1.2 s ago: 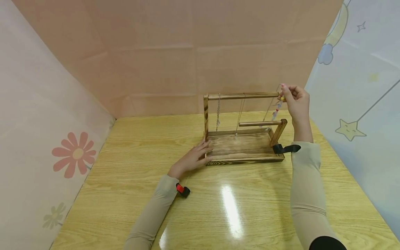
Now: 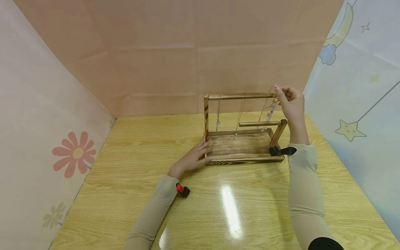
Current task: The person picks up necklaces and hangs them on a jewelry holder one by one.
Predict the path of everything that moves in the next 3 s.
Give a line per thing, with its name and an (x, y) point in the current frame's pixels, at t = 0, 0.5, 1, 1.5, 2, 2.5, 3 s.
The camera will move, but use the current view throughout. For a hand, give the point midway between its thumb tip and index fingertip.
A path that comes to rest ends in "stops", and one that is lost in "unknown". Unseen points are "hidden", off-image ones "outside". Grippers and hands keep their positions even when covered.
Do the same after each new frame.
colorful beaded necklace: (274, 106) (270, 108) (268, 110) (266, 112) (263, 114) stops
right hand: (280, 90) (277, 92) (274, 95) (272, 97) (270, 99) (269, 101) (269, 103)

